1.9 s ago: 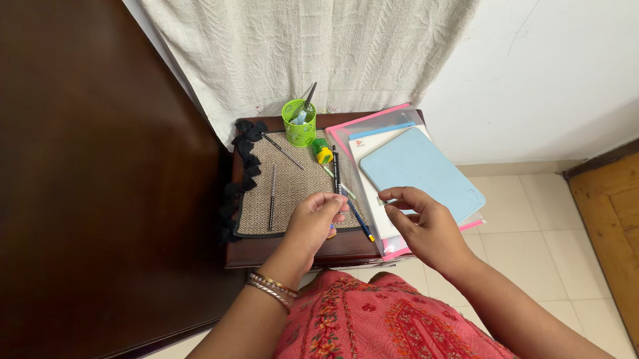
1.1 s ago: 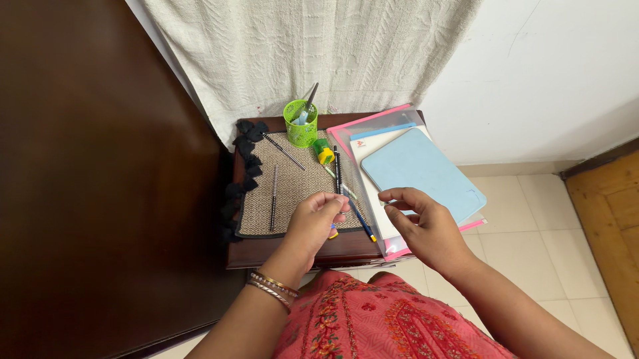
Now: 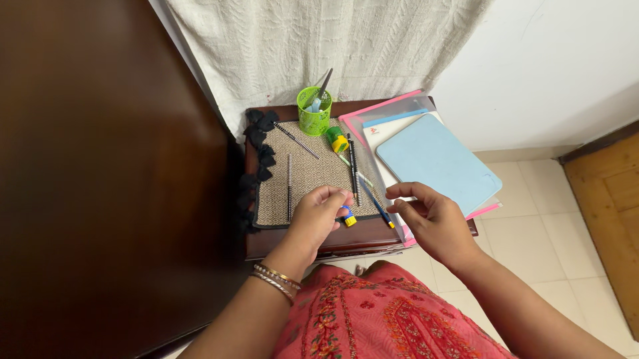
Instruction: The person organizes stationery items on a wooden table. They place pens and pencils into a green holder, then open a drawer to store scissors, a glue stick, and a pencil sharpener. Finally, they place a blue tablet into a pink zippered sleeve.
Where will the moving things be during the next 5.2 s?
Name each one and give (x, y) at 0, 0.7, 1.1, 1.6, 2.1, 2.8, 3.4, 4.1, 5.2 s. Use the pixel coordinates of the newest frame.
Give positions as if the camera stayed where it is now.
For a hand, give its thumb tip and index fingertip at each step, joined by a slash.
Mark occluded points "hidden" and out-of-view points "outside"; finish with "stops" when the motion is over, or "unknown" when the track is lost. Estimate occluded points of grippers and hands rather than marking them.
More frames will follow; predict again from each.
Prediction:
black and white striped pencil: (290, 186) (290, 186) (290, 186) (290, 186) (290, 186) (290, 186) (290, 186) (337, 165) (353, 198)
blue and yellow glue stick: (346, 212) (346, 212) (346, 212) (346, 212) (346, 212) (346, 212) (360, 193) (369, 180) (374, 198)
left hand: (344, 193)/(350, 199) (325, 198)/(328, 200) (318, 206)/(323, 204) (311, 209)/(312, 207) (313, 213)/(305, 208) (326, 230)/(316, 219) (327, 232)/(318, 218) (338, 229)/(326, 212) (340, 210)/(332, 190)
right hand: (398, 204)/(389, 194) (389, 217)/(383, 209) (392, 219)/(386, 212) (392, 226)/(386, 219) (386, 234)/(378, 224) (368, 248)/(358, 225) (357, 254)/(356, 220) (363, 231)/(367, 200) (353, 238)/(341, 211)

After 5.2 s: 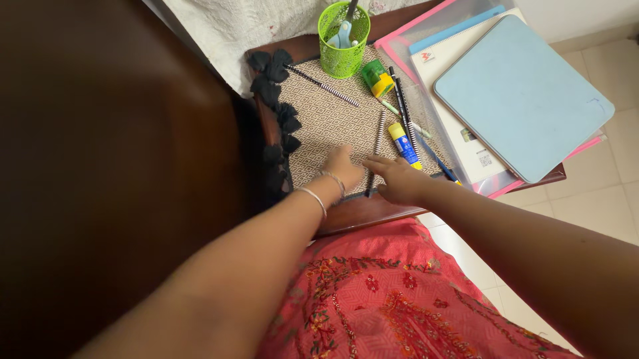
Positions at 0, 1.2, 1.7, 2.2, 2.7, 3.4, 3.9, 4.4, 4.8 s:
green mesh pen holder: (343, 41) (357, 134) (382, 155) (367, 161) (369, 163) (334, 159) (319, 150) (310, 146) (319, 149)
light blue scissors: (346, 24) (376, 126) (396, 150) (397, 154) (405, 154) (409, 144) (395, 153) (388, 151) (385, 153)
black and white striped pencil: (375, 153) (388, 168) stops
pale green pen: hidden hidden (408, 174) (405, 171) (408, 172) (404, 157) (395, 167) (399, 165) (394, 174)
left hand: (363, 163)/(350, 140) (345, 150)/(341, 143) (367, 174)/(359, 127) (373, 188)/(346, 135) (372, 190)/(355, 132) (344, 182)/(309, 139) (333, 172)/(294, 138) (326, 168)/(286, 136) (335, 173)/(298, 141)
right hand: (382, 194)/(364, 164) (360, 156)/(400, 108) (392, 129)/(385, 136) (391, 139)/(382, 142) (386, 149)/(388, 145) (427, 136)/(426, 136) (421, 149)/(415, 150) (419, 157)/(415, 158) (387, 205)/(367, 178)

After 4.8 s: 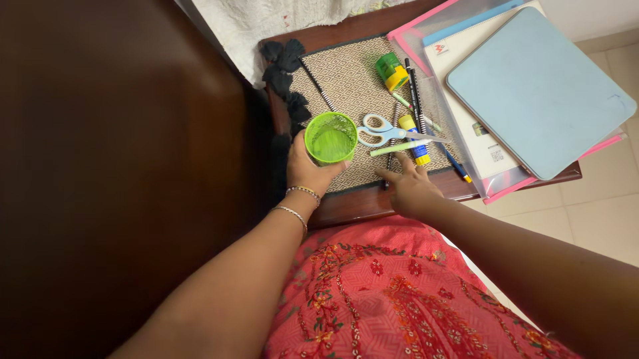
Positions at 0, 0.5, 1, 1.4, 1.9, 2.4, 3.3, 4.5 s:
green mesh pen holder: (330, 139) (338, 144) (345, 145) (353, 147) (359, 151) (360, 155) (363, 167) (363, 167)
black and white striped pencil: (391, 146) (397, 148) (397, 189) (452, 126) (410, 134) (375, 151) (385, 158) (385, 158)
black and white striped pencil: (321, 91) (321, 91) (321, 91) (321, 91) (321, 91) (321, 91) (316, 104) (333, 102)
left hand: (347, 164)/(311, 132) (353, 169)/(316, 134) (356, 170)/(321, 133) (359, 172)/(332, 130) (364, 178)/(337, 134) (368, 182)/(341, 136) (328, 151)/(332, 144) (345, 126)/(360, 104)
right hand: (398, 199)/(379, 171) (403, 185)/(404, 174) (409, 212)/(405, 205) (421, 149)/(423, 142) (390, 140)/(389, 142) (389, 138)/(388, 136) (404, 186)/(399, 162) (419, 171)/(418, 148)

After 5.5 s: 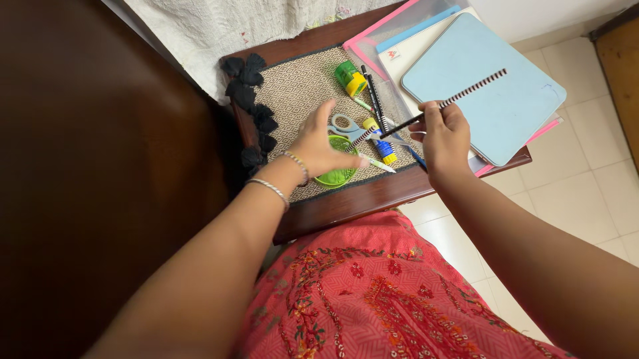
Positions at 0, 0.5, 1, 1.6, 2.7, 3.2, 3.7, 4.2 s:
black and white striped pencil: (350, 147) (350, 147) (350, 147) (328, 146) (318, 142) (326, 139) stops
black and white striped pencil: (443, 104) (374, 143) (354, 144) (333, 147) (322, 142) (330, 139) stops
pale green pen: (373, 162) hidden hidden hidden (375, 148) (384, 142) (351, 151) (338, 143)
left hand: (362, 165)/(331, 99) (350, 186)/(323, 133) (359, 182)/(337, 129) (338, 140)/(331, 134) (326, 138)/(320, 129) (326, 141)/(320, 130) (325, 146)/(321, 126) (323, 147)/(322, 126)
right hand: (432, 103)/(422, 111) (365, 143)/(365, 150) (359, 141)/(363, 136) (352, 150)/(339, 133) (390, 181)/(378, 166) (393, 146)/(399, 144) (355, 147)/(356, 139) (340, 145)/(340, 134)

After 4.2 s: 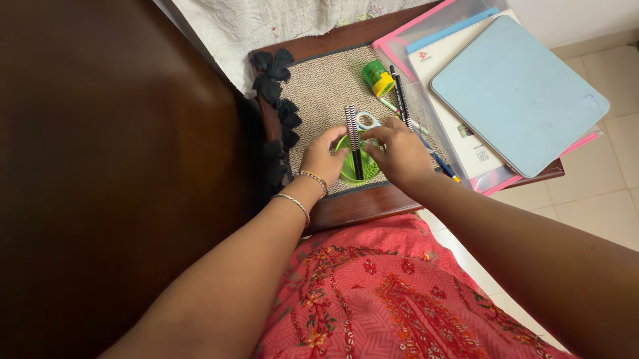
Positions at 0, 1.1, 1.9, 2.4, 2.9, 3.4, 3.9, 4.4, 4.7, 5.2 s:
blue pencil with yellow end: (439, 160) (438, 156) (429, 160) (442, 158) (419, 110) (378, 135) (364, 146) (351, 143) stops
left hand: (347, 150)/(348, 129) (351, 151)/(343, 137) (350, 152)/(344, 138) (351, 150)/(345, 138) (352, 144)/(348, 135) (352, 148)/(349, 135) (351, 148)/(348, 134) (335, 144)/(337, 129) stops
right hand: (366, 149)/(366, 139) (435, 161)/(432, 148) (428, 170)/(440, 166) (436, 181)/(446, 181) (394, 135)/(402, 132) (372, 154)/(381, 148) (372, 154)/(370, 143) (420, 149)/(421, 142) (410, 158)/(419, 144) (407, 155)/(415, 150)

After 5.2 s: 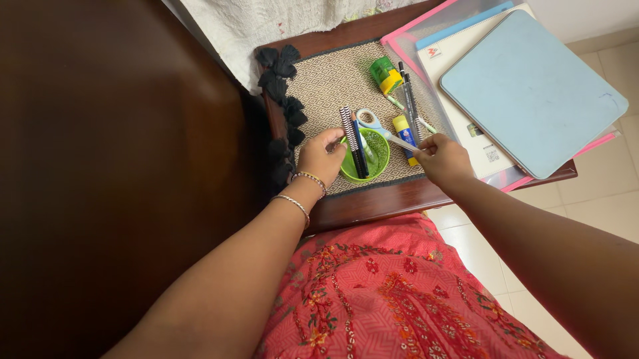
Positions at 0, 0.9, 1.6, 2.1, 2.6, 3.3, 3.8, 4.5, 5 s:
light blue scissors: (385, 134) (403, 108) (441, 109) (427, 112) stops
black and white striped pencil: (414, 115) (414, 115) (414, 115) (414, 115) (402, 118) (410, 119) (421, 119) (398, 130) (383, 127)
right hand: (416, 154)/(424, 149) (418, 152)/(417, 149) (456, 146)/(459, 143) (423, 157)/(423, 147) (413, 157)/(409, 143) (423, 152)/(413, 137) (422, 153)/(417, 138) (396, 132)/(396, 127) (378, 131)/(383, 126)

